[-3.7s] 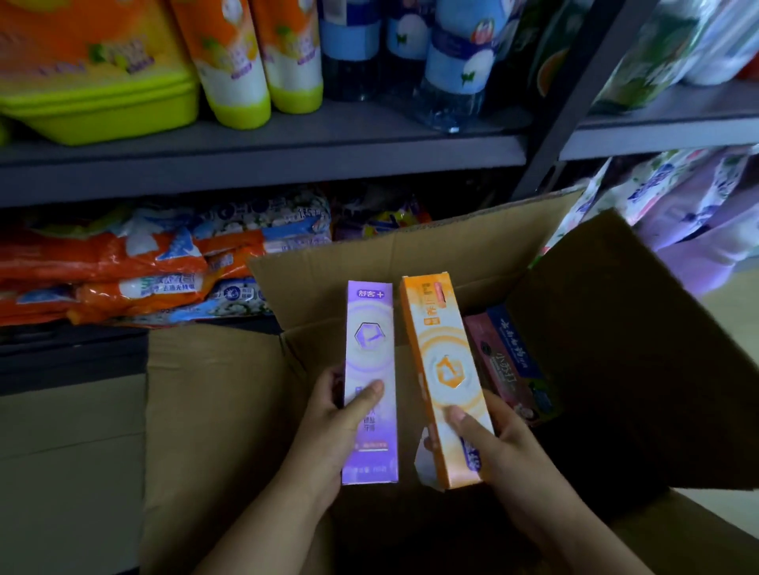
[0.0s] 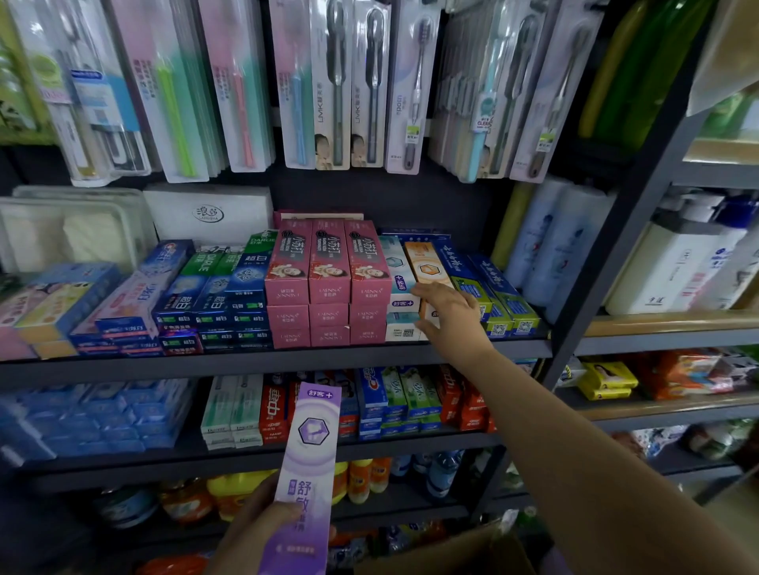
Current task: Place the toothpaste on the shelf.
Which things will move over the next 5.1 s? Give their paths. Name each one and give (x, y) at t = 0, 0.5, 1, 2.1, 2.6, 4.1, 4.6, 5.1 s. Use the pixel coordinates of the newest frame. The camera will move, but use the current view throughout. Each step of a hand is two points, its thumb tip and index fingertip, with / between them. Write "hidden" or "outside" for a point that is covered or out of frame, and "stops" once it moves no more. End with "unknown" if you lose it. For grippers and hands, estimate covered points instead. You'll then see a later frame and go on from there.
purple toothpaste box: hidden hidden (334, 476) (448, 283) (412, 269) (404, 266) hidden hidden
right hand: (417, 319)/(411, 283) (412, 320)/(407, 283) (421, 335)/(432, 306) (480, 319)/(476, 333) (419, 278)/(426, 283) (475, 400)/(465, 403) outside outside

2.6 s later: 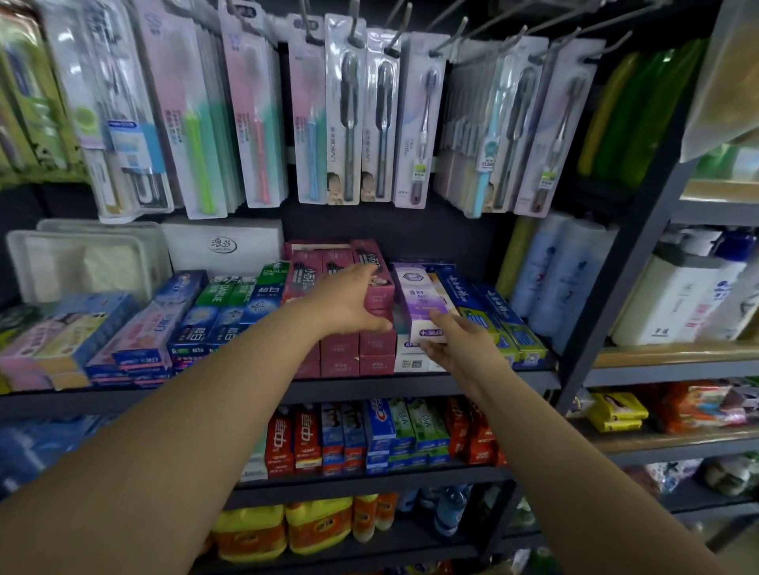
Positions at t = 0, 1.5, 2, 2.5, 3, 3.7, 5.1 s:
purple toothpaste box: (421, 302) (408, 284) stops
left hand: (394, 325)/(377, 259) (401, 452)/(409, 438) outside outside outside outside outside
right hand: (428, 311)/(434, 315) (485, 434)/(475, 436) outside outside outside outside outside

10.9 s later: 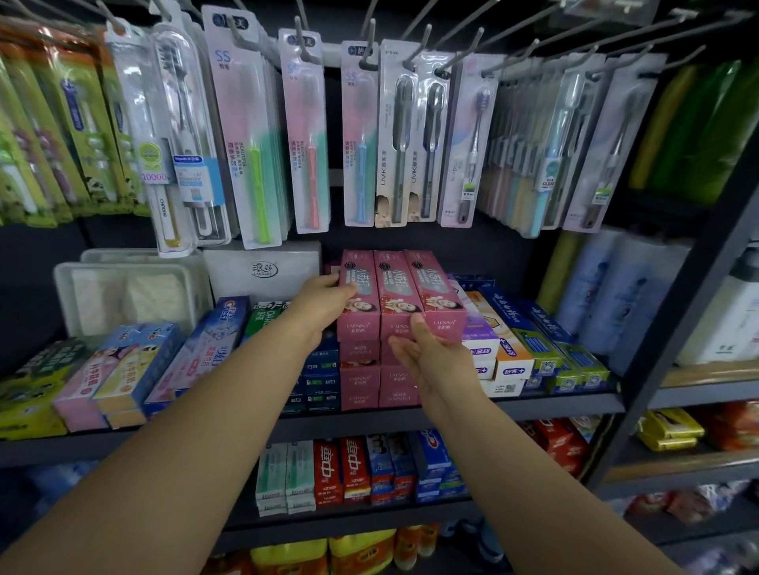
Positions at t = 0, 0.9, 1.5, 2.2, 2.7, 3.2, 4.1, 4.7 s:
left hand: (358, 286)/(363, 284) outside outside outside outside outside outside outside
right hand: (412, 314)/(413, 331) outside outside unknown

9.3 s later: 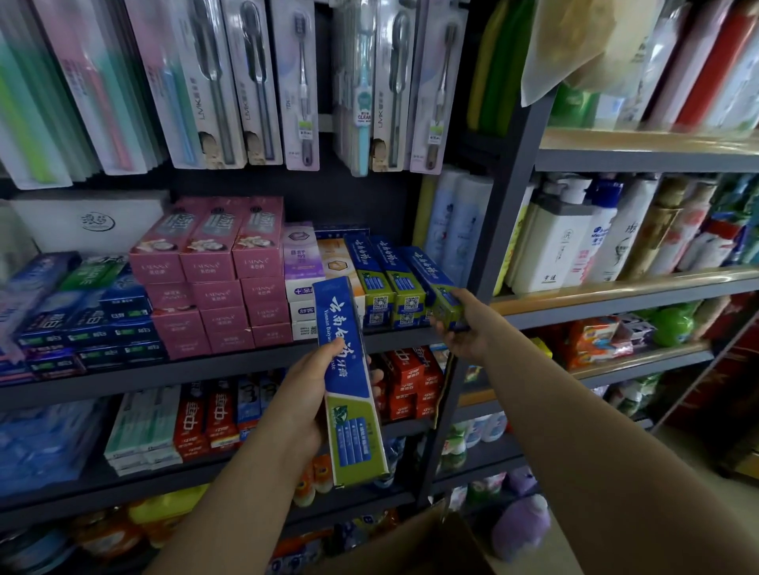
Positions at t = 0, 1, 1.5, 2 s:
blue and green toothpaste box: (347, 377) (346, 375) (387, 263) (368, 255)
blue and green toothpaste box: (432, 285) (418, 268) stops
left hand: (347, 340)/(364, 353) (342, 340)/(355, 351) (326, 322)/(333, 320) (243, 386)/(253, 381)
right hand: (445, 290)/(430, 311) (389, 356)/(386, 385) (417, 295)/(404, 320) (391, 257)/(392, 280)

